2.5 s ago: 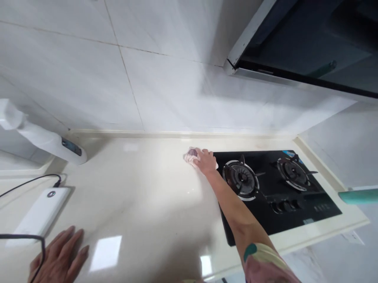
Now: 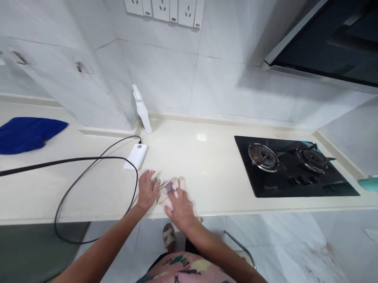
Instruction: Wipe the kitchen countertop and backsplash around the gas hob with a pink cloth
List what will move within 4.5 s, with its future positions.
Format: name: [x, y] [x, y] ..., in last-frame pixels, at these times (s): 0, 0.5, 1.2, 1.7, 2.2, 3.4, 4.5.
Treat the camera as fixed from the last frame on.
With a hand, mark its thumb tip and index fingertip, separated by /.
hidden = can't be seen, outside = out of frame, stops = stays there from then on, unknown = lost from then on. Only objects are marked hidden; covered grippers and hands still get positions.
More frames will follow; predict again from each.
pink cloth: [171, 192] [170, 203] [125, 195] [134, 214] [199, 206] [155, 174] [190, 191]
left hand: [158, 181]/[156, 173] [188, 226]/[181, 200] [132, 203]/[132, 195] [144, 230]/[138, 213] [202, 229]/[212, 214] [164, 181]/[159, 168] [193, 210]/[194, 192]
right hand: [167, 206]/[169, 191] [224, 188]/[225, 184] [225, 190]/[228, 185] [225, 190]/[228, 184] [226, 190]/[229, 185] [223, 190]/[226, 185] [224, 190]/[226, 184]

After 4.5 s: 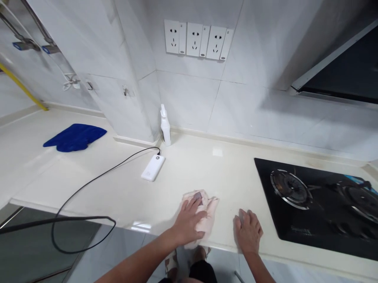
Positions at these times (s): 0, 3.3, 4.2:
pink cloth: [200, 212] [248, 173] [282, 240]
left hand: [202, 235]/[205, 214] [159, 202]/[164, 188] [164, 197]/[165, 187]
right hand: [239, 218]/[242, 212] [246, 178]/[250, 175] [261, 229]/[262, 229]

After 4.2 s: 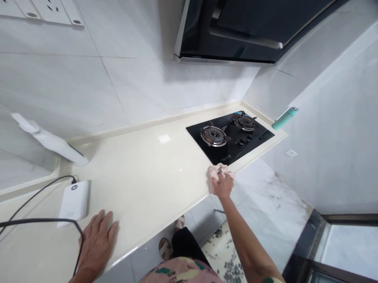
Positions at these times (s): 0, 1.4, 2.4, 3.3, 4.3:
pink cloth: [219, 175] [168, 222] [177, 139] [205, 172] [150, 142]
left hand: [114, 226]/[111, 215] [113, 228]/[111, 216] [115, 234]/[112, 220] stops
right hand: [207, 179]/[208, 178] [167, 218]/[165, 207] [168, 144]/[171, 138] [201, 176]/[204, 170] [146, 149]/[148, 143]

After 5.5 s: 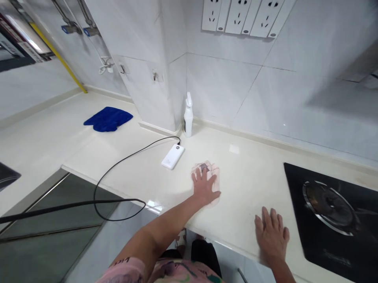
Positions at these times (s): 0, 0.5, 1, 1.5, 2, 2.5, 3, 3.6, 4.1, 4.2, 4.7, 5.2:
pink cloth: [206, 176] [167, 190] [186, 210] [230, 229] [146, 192] [161, 191] [218, 213] [277, 237] [310, 253] [318, 256] [360, 276] [338, 256]
left hand: [220, 194]/[214, 176] [168, 201]/[170, 193] [189, 239]/[192, 217] [222, 251]/[236, 242] [139, 205]/[147, 194] [149, 202]/[161, 198] [215, 233]/[223, 226] [277, 268]/[290, 247] [238, 200]/[237, 195] [238, 200]/[236, 194] [234, 198]/[234, 191] [231, 199]/[230, 191]
right hand: [258, 218]/[264, 209] [259, 219]/[264, 210] [259, 218]/[264, 209] [261, 219]/[266, 210] [257, 217]/[261, 208] [256, 213]/[259, 203] [267, 213]/[265, 205] outside/[302, 282] unknown

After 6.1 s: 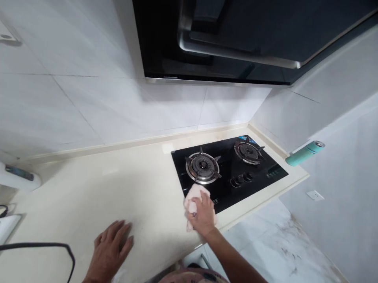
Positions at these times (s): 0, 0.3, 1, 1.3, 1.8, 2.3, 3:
pink cloth: [197, 203] [189, 206] [170, 159] [141, 177] [167, 177] [141, 227] [169, 234]
left hand: [128, 238]/[129, 227] [128, 240]/[129, 228] [128, 242]/[130, 230] [127, 241]/[129, 231] [127, 241]/[130, 231] [124, 241]/[124, 226] [74, 243]/[79, 231]
right hand: [192, 211]/[193, 200] [186, 220]/[184, 206] [164, 162]/[167, 154] [135, 186]/[136, 174] [162, 183]/[162, 174] [132, 254]/[136, 239] [154, 244]/[164, 229]

